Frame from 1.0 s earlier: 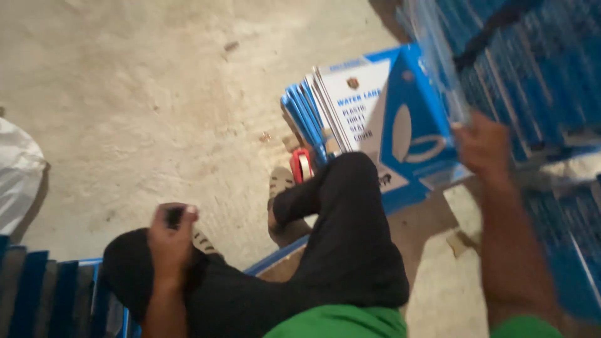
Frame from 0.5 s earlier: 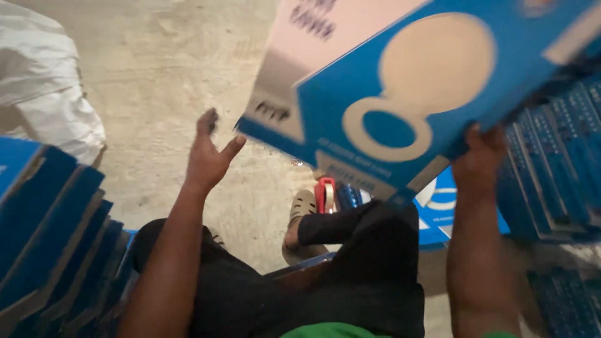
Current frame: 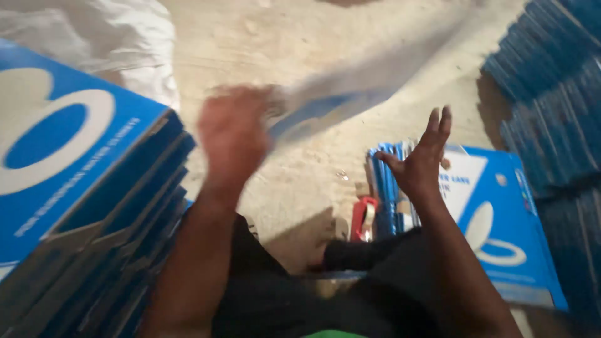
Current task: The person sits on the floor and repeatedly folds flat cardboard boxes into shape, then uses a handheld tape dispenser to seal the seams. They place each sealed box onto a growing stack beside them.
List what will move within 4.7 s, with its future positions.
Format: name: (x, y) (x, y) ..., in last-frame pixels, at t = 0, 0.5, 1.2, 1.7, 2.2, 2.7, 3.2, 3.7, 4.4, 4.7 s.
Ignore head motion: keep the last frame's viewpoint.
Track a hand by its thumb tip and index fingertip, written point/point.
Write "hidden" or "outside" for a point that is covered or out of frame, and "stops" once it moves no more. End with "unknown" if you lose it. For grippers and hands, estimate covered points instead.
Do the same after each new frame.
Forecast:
blue and white cardboard toilet seat box: (362, 83) (301, 144) (294, 181) (287, 175) (300, 183) (308, 179) (319, 165) (310, 180) (316, 177) (308, 185)
left hand: (260, 114)/(272, 98) (264, 131)/(229, 108) (235, 145)/(209, 150) (228, 142)/(202, 150) (245, 145)/(226, 152) (268, 168)/(229, 153) (271, 158)/(242, 142) (273, 169)/(243, 154) (259, 168)/(253, 152) (256, 163)/(250, 146)
right hand: (378, 155)/(433, 117) (375, 149)/(373, 137) (368, 162)/(390, 149) (313, 169)/(316, 136) (333, 156)/(330, 143) (313, 158)/(311, 153) (299, 152)/(293, 145) (298, 155)/(286, 146) (289, 158)/(277, 139) (403, 168)/(428, 146)

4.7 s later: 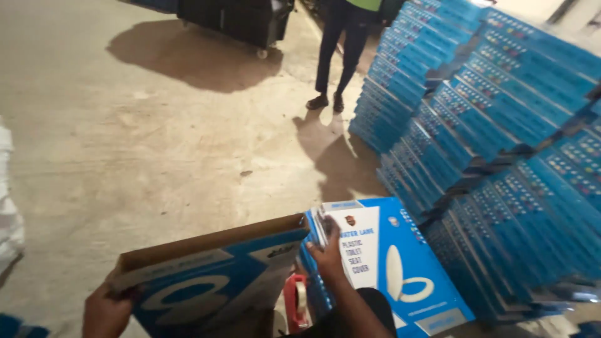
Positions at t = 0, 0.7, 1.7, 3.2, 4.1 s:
left hand: (145, 282)/(134, 262) (151, 288)/(128, 273) (142, 268)/(112, 255) (143, 265)/(125, 253) (188, 284)/(172, 247)
right hand: (306, 243)/(321, 217) (303, 249)/(295, 227) (289, 238)/(300, 215) (219, 239)/(225, 226) (224, 268)/(213, 245)

